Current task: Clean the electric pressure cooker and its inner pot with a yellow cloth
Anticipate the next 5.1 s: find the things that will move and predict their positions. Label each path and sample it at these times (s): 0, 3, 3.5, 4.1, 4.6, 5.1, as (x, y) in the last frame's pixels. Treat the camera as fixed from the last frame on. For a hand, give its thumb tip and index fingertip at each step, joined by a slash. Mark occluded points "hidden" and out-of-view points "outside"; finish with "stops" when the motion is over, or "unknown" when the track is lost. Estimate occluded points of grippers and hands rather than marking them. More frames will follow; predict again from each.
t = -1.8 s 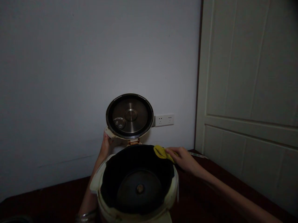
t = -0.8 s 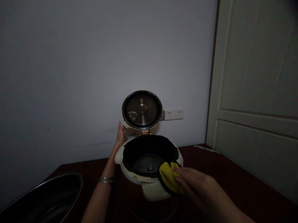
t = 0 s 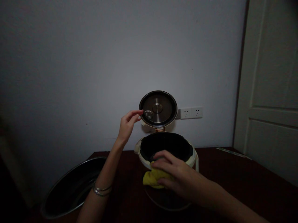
yellow cleaning cloth: (156, 178) (132, 150) (133, 148) hidden hidden hidden
left hand: (139, 115)/(143, 113) (127, 161)/(139, 154) (130, 156)/(139, 147) unknown
right hand: (161, 180)/(150, 167) (187, 186)/(182, 178) (186, 185)/(182, 178) (184, 180)/(180, 179) (189, 136)/(184, 135) (175, 96)/(173, 97)

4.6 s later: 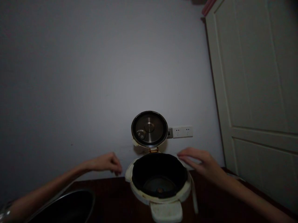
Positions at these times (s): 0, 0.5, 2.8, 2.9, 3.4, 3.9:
hinged pressure cooker lid: (149, 129) (149, 129) (153, 137) (154, 139) (158, 152) (160, 165)
left hand: (121, 172)/(119, 176) (130, 121)/(130, 121) (130, 136)/(140, 142) (130, 137)/(140, 143) (132, 154)/(135, 149) (133, 168)/(133, 154)
right hand: (182, 158)/(176, 158) (167, 116)/(165, 117) (176, 131)/(170, 139) (176, 134)/(171, 140) (182, 149)/(176, 145) (187, 163)/(177, 149)

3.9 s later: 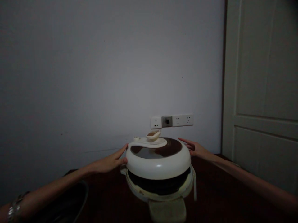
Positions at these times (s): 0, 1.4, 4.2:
hinged pressure cooker lid: (158, 155) (158, 161) (157, 162)
left hand: (128, 158)/(129, 143) (128, 168)/(131, 144) (129, 155)/(133, 154)
right hand: (187, 153)/(177, 137) (188, 165)/(176, 140) (188, 158)/(180, 157)

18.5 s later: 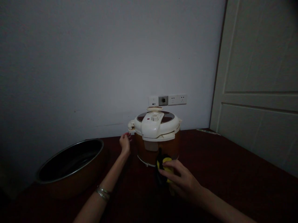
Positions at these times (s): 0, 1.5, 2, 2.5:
yellow cleaning cloth: (164, 168) (135, 144) (138, 144) (141, 148)
left hand: (128, 135)/(129, 134) (135, 141)/(139, 141) (142, 149)/(138, 141) (152, 150)/(140, 137)
right hand: (170, 179)/(159, 170) (180, 174)/(175, 172) (180, 175)/(175, 175) (180, 175)/(175, 175)

